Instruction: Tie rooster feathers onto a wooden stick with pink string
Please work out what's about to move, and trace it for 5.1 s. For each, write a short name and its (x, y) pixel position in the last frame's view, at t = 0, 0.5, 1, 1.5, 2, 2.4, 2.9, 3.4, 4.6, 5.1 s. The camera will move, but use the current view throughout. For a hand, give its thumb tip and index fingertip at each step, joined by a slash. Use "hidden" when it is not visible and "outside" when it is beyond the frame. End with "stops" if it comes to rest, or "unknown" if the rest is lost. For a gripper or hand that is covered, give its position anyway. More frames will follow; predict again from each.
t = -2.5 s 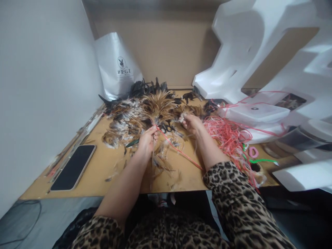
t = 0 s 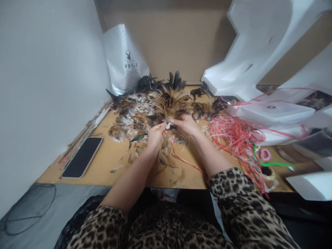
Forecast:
wooden stick with tied rooster feathers: (171, 106) (173, 106) (173, 106) (173, 105) (164, 100) (174, 106) (176, 136) (161, 112) (173, 111) (175, 112)
pink string: (174, 152) (174, 153) (175, 153) (175, 152) (179, 139) (164, 126) (204, 143) (214, 135) (166, 132) (165, 133)
left hand: (168, 125)/(168, 126) (170, 123)/(170, 127) (169, 124)/(169, 126) (170, 125)/(169, 126) (161, 119)/(161, 123) (158, 127)/(163, 125) (155, 141)/(165, 136) (125, 136)/(122, 134) (166, 133)/(161, 133) (163, 132)/(162, 132)
right hand: (170, 120)/(172, 120) (166, 121)/(169, 123) (168, 120)/(170, 122) (168, 119)/(174, 121) (164, 127)/(163, 129) (162, 128)/(162, 133) (160, 124)/(164, 125) (188, 126)/(191, 127) (164, 132)/(167, 136) (164, 132)/(167, 136)

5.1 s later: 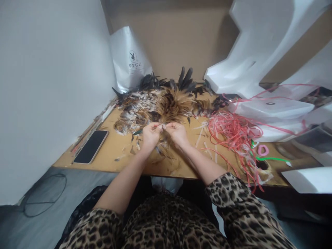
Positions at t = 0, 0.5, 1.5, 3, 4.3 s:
wooden stick with tied rooster feathers: (174, 107) (172, 101) (171, 100) (166, 98) (170, 99)
pink string: (164, 126) (165, 119) (168, 118) (193, 133) (196, 133)
left hand: (163, 126)/(162, 125) (165, 124)/(166, 118) (170, 119)/(169, 121) (165, 116)/(166, 119) (168, 118)/(169, 122)
right hand: (163, 125)/(165, 129) (164, 119)/(167, 123) (170, 118)/(171, 123) (166, 116)/(165, 118) (166, 116)/(170, 120)

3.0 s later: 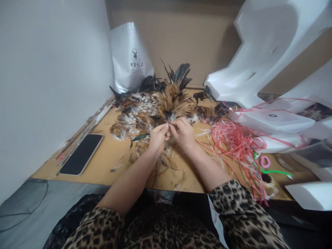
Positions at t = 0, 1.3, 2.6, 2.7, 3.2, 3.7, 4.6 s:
wooden stick with tied rooster feathers: (173, 104) (177, 105) (177, 117) (181, 137) (169, 142) (141, 99) (181, 104)
pink string: (201, 144) (206, 145) (163, 132) (162, 134) (203, 139) (170, 132) (175, 126)
left hand: (171, 124)/(171, 126) (174, 126)/(174, 130) (155, 139)/(160, 134) (154, 140)/(159, 136) (137, 147)/(141, 147) (135, 126)/(132, 131) (175, 125)/(172, 126)
right hand: (172, 124)/(170, 125) (171, 123)/(175, 127) (166, 135)/(165, 138) (165, 130)/(164, 133) (178, 123)/(180, 122) (211, 142)/(210, 141) (172, 125)/(174, 129)

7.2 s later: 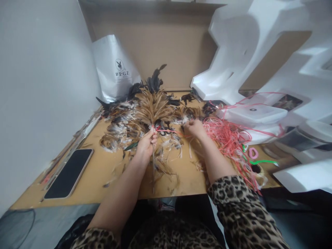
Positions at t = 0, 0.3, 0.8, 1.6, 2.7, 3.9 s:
pink string: (166, 131) (168, 132) (169, 132) (169, 132) (189, 135) (190, 139)
small tuft of brown feathers: (189, 115) (188, 114) (189, 113) (185, 113) (154, 125) (153, 126)
right hand: (184, 126)/(184, 129) (186, 119)/(186, 120) (188, 120)/(186, 122) (188, 116)/(190, 118) (156, 126)/(159, 128) (154, 128)/(159, 131)

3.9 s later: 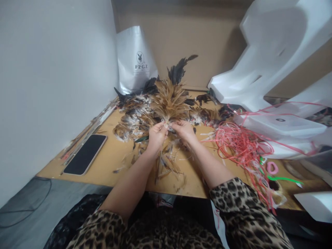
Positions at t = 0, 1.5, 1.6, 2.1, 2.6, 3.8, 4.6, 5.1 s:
wooden stick with tied rooster feathers: (170, 103) (176, 134) (174, 133) (176, 93) (182, 101) (186, 105) (184, 100) (183, 101)
pink string: (204, 140) (172, 119) (186, 116) (175, 129) stops
left hand: (171, 125)/(168, 124) (151, 138)/(154, 137) (147, 139)/(149, 137) (163, 129)/(159, 129) (174, 127)/(170, 128) (177, 131)/(175, 127) (180, 132)/(177, 124) (177, 129)/(177, 124)
right hand: (168, 124)/(173, 128) (184, 117)/(188, 118) (196, 115)/(198, 116) (194, 135)/(192, 132) (174, 127)/(173, 128) (175, 127)/(177, 130) (178, 126)/(178, 129) (177, 125)/(179, 130)

